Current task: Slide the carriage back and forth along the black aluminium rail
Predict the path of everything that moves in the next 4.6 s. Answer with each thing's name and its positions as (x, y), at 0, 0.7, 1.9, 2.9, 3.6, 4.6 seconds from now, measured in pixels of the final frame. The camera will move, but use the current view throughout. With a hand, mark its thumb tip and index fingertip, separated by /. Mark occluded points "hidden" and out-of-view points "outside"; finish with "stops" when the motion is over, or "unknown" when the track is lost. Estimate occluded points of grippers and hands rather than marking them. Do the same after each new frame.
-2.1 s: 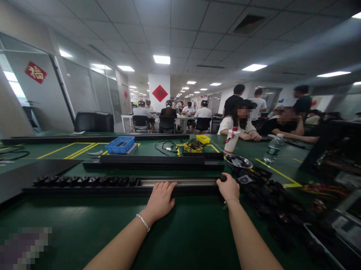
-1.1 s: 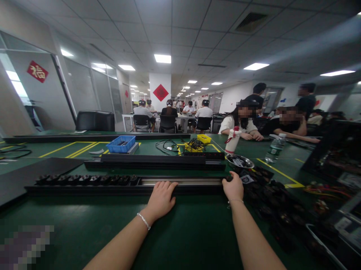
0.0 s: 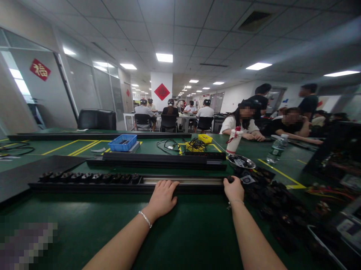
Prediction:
black roller carriage: (231, 179) (231, 180) (241, 182) hidden hidden hidden
black roller carriage: (136, 178) (136, 178) (136, 178) (136, 178) hidden (151, 178)
left hand: (175, 197)/(179, 184) (175, 198)/(179, 184) (175, 198)/(179, 185) (177, 194)/(180, 185) (148, 177)/(148, 173) (153, 178)/(147, 169)
right hand: (226, 179)/(230, 178) (226, 178)/(230, 178) (235, 180)/(238, 180) (214, 178)/(212, 173) (213, 179)/(209, 177) (213, 179)/(209, 176)

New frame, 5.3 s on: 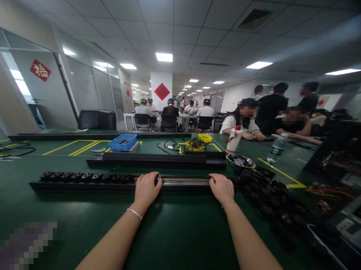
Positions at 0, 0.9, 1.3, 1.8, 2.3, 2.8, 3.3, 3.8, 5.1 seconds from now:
black roller carriage: (158, 178) (161, 178) (165, 178) (166, 178) (167, 179) (167, 178) (166, 179) (169, 179) (174, 180)
left hand: (160, 179)/(159, 174) (163, 180)/(160, 176) (164, 181)/(163, 179) (164, 181)/(164, 179) (164, 181)/(164, 179) (163, 182)/(163, 181) (164, 182)/(163, 182) (166, 184)/(167, 181) (170, 189)/(171, 181)

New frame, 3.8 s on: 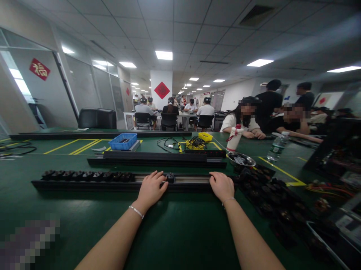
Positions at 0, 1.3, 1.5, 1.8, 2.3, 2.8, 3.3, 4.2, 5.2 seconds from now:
black roller carriage: (170, 177) (175, 178) (176, 178) (177, 178) (178, 177) (179, 178) (179, 178) (183, 178) (186, 178)
left hand: (167, 182)/(167, 180) (170, 187)/(172, 180) stops

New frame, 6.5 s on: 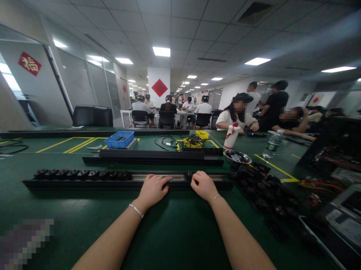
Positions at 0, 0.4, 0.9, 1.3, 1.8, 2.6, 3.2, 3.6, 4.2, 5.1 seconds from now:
black roller carriage: (189, 176) (191, 176) (194, 174) (195, 175) (199, 175) (204, 174) (205, 173) (208, 174) (211, 174) (214, 174)
right hand: (194, 179)/(192, 184) (196, 179)/(194, 183) (191, 176)/(194, 168) (192, 176)/(192, 173) (195, 175)/(196, 175) (201, 175)/(202, 169) (204, 175)/(204, 168) (204, 175)/(207, 170) (209, 176)/(210, 169) (211, 175)/(215, 170)

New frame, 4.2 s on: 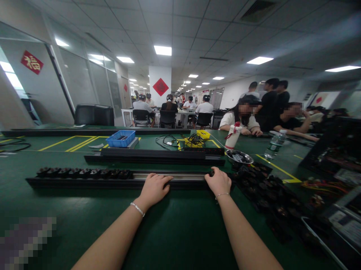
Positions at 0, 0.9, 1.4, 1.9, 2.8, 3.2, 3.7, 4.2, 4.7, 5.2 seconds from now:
black roller carriage: (212, 173) (216, 174) (217, 173) (219, 174) (224, 174) (226, 174) (228, 174) stops
right hand: (210, 175)/(211, 169) (213, 175)/(216, 170) (213, 175)/(217, 170) (216, 175)/(219, 169) (220, 175)/(225, 169) (222, 175)/(226, 169) (224, 175)/(228, 170) stops

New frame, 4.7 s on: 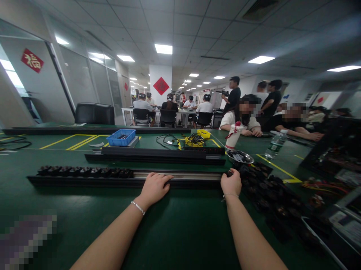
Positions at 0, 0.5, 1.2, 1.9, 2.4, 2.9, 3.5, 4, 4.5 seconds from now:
black roller carriage: (230, 174) (230, 174) (233, 175) (237, 175) (238, 175) (239, 175) (263, 179) (263, 195) (263, 195)
left hand: (169, 184)/(173, 178) (169, 183)/(173, 178) (169, 184)/(173, 177) (169, 184)/(173, 177) (169, 184)/(173, 178) (169, 184)/(173, 177) (169, 184)/(173, 177) (170, 183)/(173, 177) (148, 169)/(146, 163)
right hand: (225, 174)/(230, 170) (225, 174)/(231, 169) (228, 175)/(232, 172) (232, 174)/(235, 172) (233, 174)/(237, 173) (235, 173)/(238, 171) (256, 179)/(273, 178) (229, 172)/(231, 162) (216, 174)/(212, 171)

